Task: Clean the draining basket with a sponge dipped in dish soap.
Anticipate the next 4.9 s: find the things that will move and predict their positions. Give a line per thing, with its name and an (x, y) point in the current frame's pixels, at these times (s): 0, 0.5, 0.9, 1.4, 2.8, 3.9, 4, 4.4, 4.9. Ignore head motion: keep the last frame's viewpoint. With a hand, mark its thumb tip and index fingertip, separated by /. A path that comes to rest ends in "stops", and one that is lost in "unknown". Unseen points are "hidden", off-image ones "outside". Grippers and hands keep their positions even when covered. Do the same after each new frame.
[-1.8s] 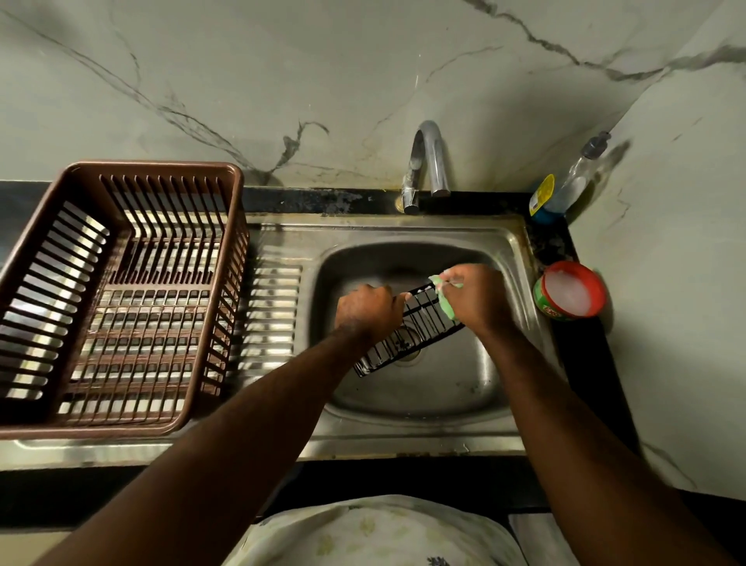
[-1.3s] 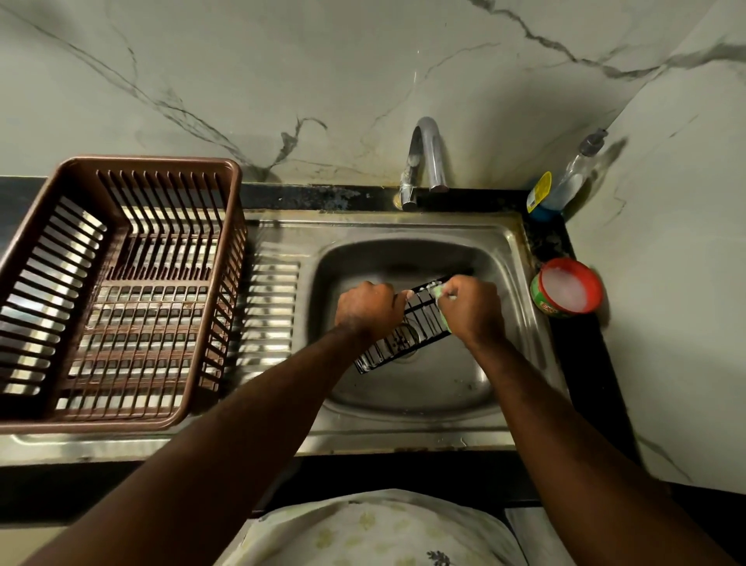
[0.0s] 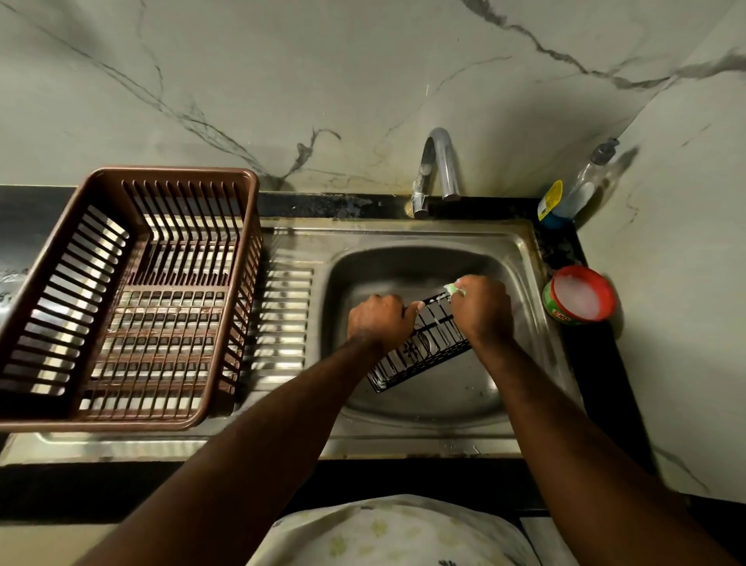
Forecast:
black wire basket: (421, 338) (419, 336) (412, 319) (408, 317) (423, 324) (428, 332) (429, 331) (423, 325) (418, 318)
green sponge: (452, 291) (453, 290) (455, 288) (469, 299) (468, 305) (479, 274) (492, 276) (478, 282) (474, 284)
left hand: (418, 299)/(395, 322) (413, 293)/(391, 316) (404, 281)/(385, 307) (400, 280)/(380, 305) (415, 296)/(390, 316) (441, 269)/(428, 291) (441, 271)/(429, 292) (445, 269)/(429, 291) (435, 259)/(421, 283)
right hand: (462, 291)/(460, 287) (461, 289)/(455, 295) (461, 289)/(459, 291) (470, 290)/(468, 295) (468, 290)/(470, 289) (476, 271)/(482, 260) (493, 273)/(500, 258) (477, 284)/(484, 274) (474, 284)/(479, 275)

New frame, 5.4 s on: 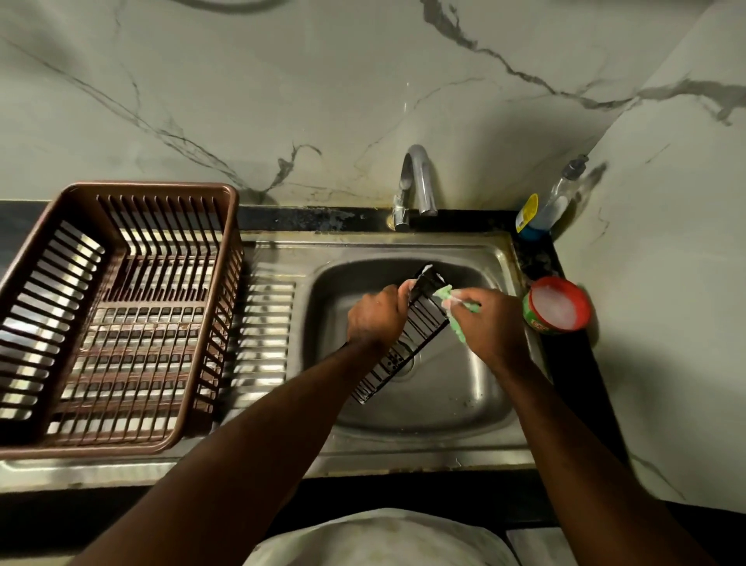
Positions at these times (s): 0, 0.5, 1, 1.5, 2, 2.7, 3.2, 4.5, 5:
black wire basket: (399, 335) (393, 335) (386, 334) (397, 341) (411, 341) (410, 347) stops
green sponge: (453, 308) (444, 286) (436, 290) (430, 296) (421, 315) (426, 329) (443, 342) (437, 318) (434, 317)
left hand: (407, 279)/(394, 301) (405, 282)/(389, 305) (394, 278)/(383, 303) (399, 274)/(400, 307) (400, 283)/(410, 311) (397, 287)/(405, 312) (405, 293)/(407, 317) (413, 294)/(415, 317) (412, 294)/(414, 320)
right hand: (452, 299)/(457, 290) (444, 287)/(446, 282) (433, 285)/(438, 283) (423, 288)/(430, 293) (420, 312)/(423, 309) (426, 330)/(425, 317) (445, 331)/(447, 326) (436, 327)/(427, 323) (437, 322)/(427, 325)

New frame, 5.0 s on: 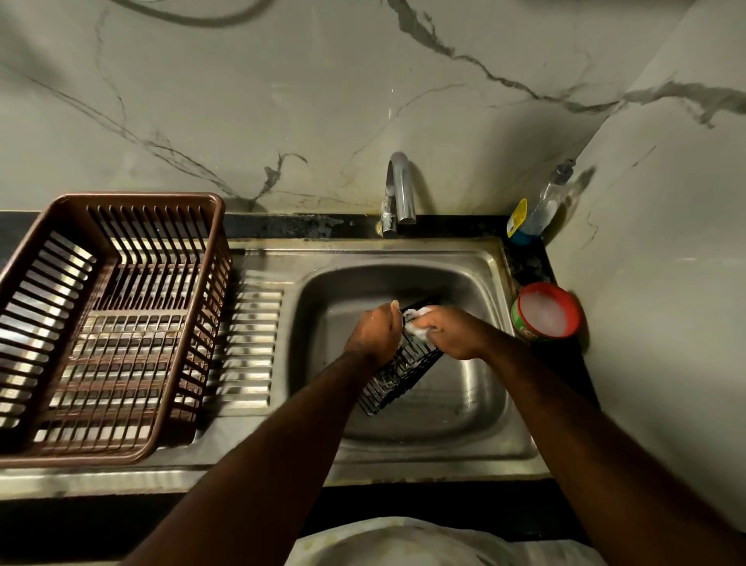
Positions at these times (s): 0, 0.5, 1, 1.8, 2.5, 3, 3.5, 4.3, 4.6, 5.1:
black wire basket: (396, 356) (399, 357) (403, 358) (408, 360) stops
green sponge: (418, 324) (440, 308) (431, 324) (439, 299) (438, 332) (449, 337) (450, 335) (465, 314) (445, 333) (459, 327)
left hand: (396, 301)/(398, 327) (382, 304)/(382, 330) (393, 304)/(393, 328) (399, 308)/(397, 334) (413, 306)/(408, 326) (411, 309)/(408, 332) (405, 304)/(403, 325) (408, 301)/(404, 325) (409, 301)/(406, 327) (415, 299)/(411, 324)
right hand: (422, 330)/(412, 332) (449, 315)/(429, 301) (433, 334)/(422, 323) (446, 309)/(437, 293) (441, 351)/(430, 340) (451, 350)/(437, 334) (448, 340)/(448, 338) (462, 316)/(462, 311) (443, 342)/(452, 330) (449, 331)/(458, 327)

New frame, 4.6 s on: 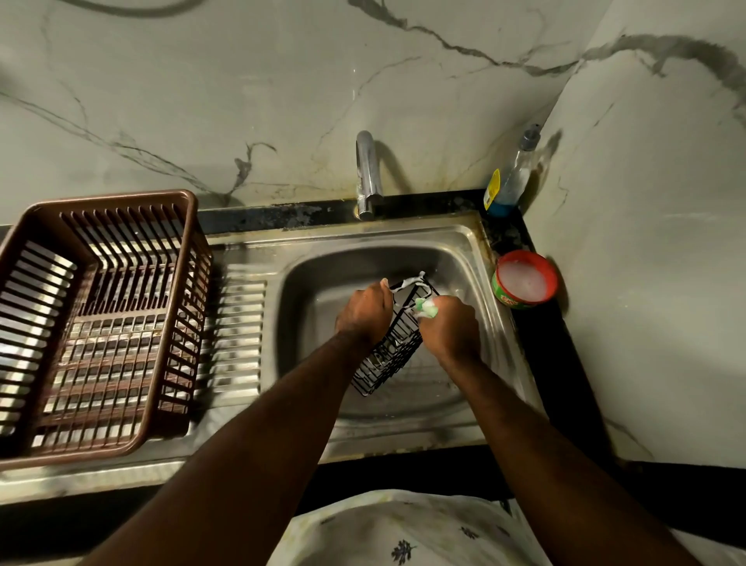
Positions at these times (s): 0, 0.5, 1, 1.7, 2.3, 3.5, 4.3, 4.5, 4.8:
black wire basket: (393, 335) (393, 335) (390, 335) (376, 336) stops
green sponge: (425, 307) (438, 300) (409, 315) (427, 300) (409, 293) (416, 327) (411, 303) (418, 312) (417, 301)
left hand: (387, 278)/(387, 304) (393, 276)/(392, 301) (383, 275)/(383, 299) (371, 289)/(363, 310) (375, 312)/(368, 295) (379, 292)/(360, 306) stops
right hand: (424, 316)/(432, 304) (429, 305)/(438, 300) (407, 318)/(408, 323) (434, 311)/(430, 295) (414, 305)/(411, 290) (411, 323)/(412, 325) (411, 307)/(415, 296) (415, 320)/(418, 309) (425, 304)/(406, 294)

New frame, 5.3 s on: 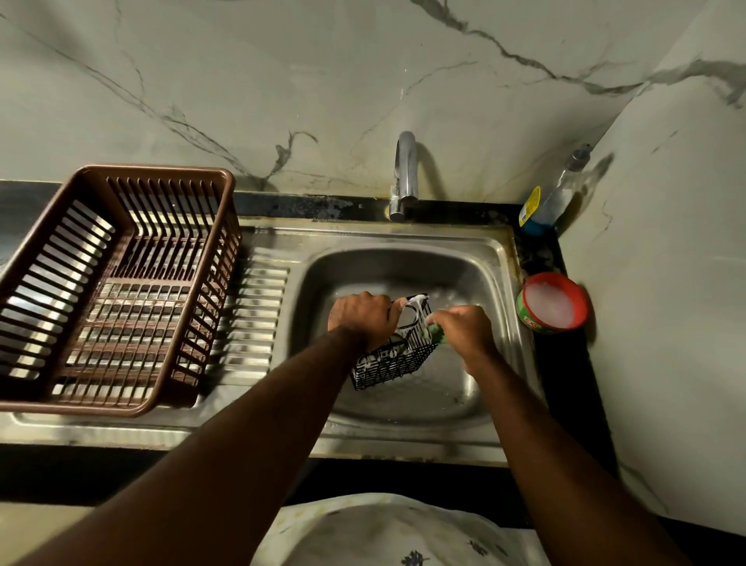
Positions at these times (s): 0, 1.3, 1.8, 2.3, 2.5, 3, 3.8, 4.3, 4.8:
green sponge: (434, 329) (420, 325) (407, 354) (397, 349) (400, 335) (399, 345) (411, 313) (410, 333) (398, 316)
left hand: (402, 299)/(378, 310) (396, 303)/(386, 331) (375, 311)/(375, 334) (369, 311)/(372, 333) (371, 310)/(374, 331) (369, 306)/(371, 327) (365, 302)/(369, 324) stops
right hand: (428, 320)/(432, 328) (420, 323)/(420, 320) (397, 364)/(397, 352) (391, 355)/(387, 344) (397, 347)/(391, 336) (391, 360)/(393, 342) (411, 318)/(411, 307) (400, 346)/(401, 342) (398, 324)/(401, 314)

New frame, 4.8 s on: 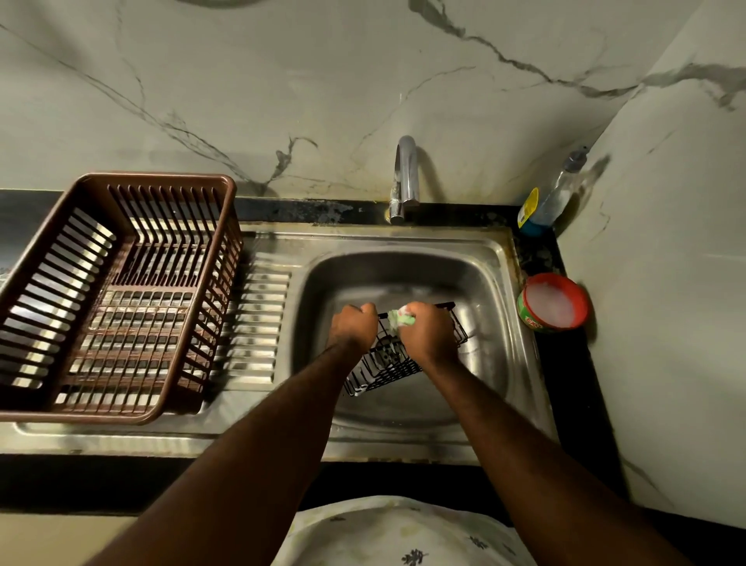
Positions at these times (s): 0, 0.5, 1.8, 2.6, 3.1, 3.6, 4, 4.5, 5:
green sponge: (401, 319) (421, 327) (421, 319) (411, 328) (399, 311) (407, 325) (394, 336) (421, 312) (421, 336)
left hand: (365, 307)/(368, 326) (371, 302)/(372, 323) (373, 293)/(371, 315) (371, 291)/(368, 311) (380, 282)/(375, 310) (379, 288)/(370, 312) (367, 296)/(368, 311) (371, 305)/(364, 328) (361, 298)/(364, 322)
right hand: (401, 327)/(403, 317) (423, 336)/(424, 328) (421, 327)/(423, 326) (424, 334)/(408, 328) (409, 315)/(393, 307) (420, 325)/(404, 318) (404, 343)/(393, 347) (429, 319)/(425, 305) (430, 341)/(422, 342)

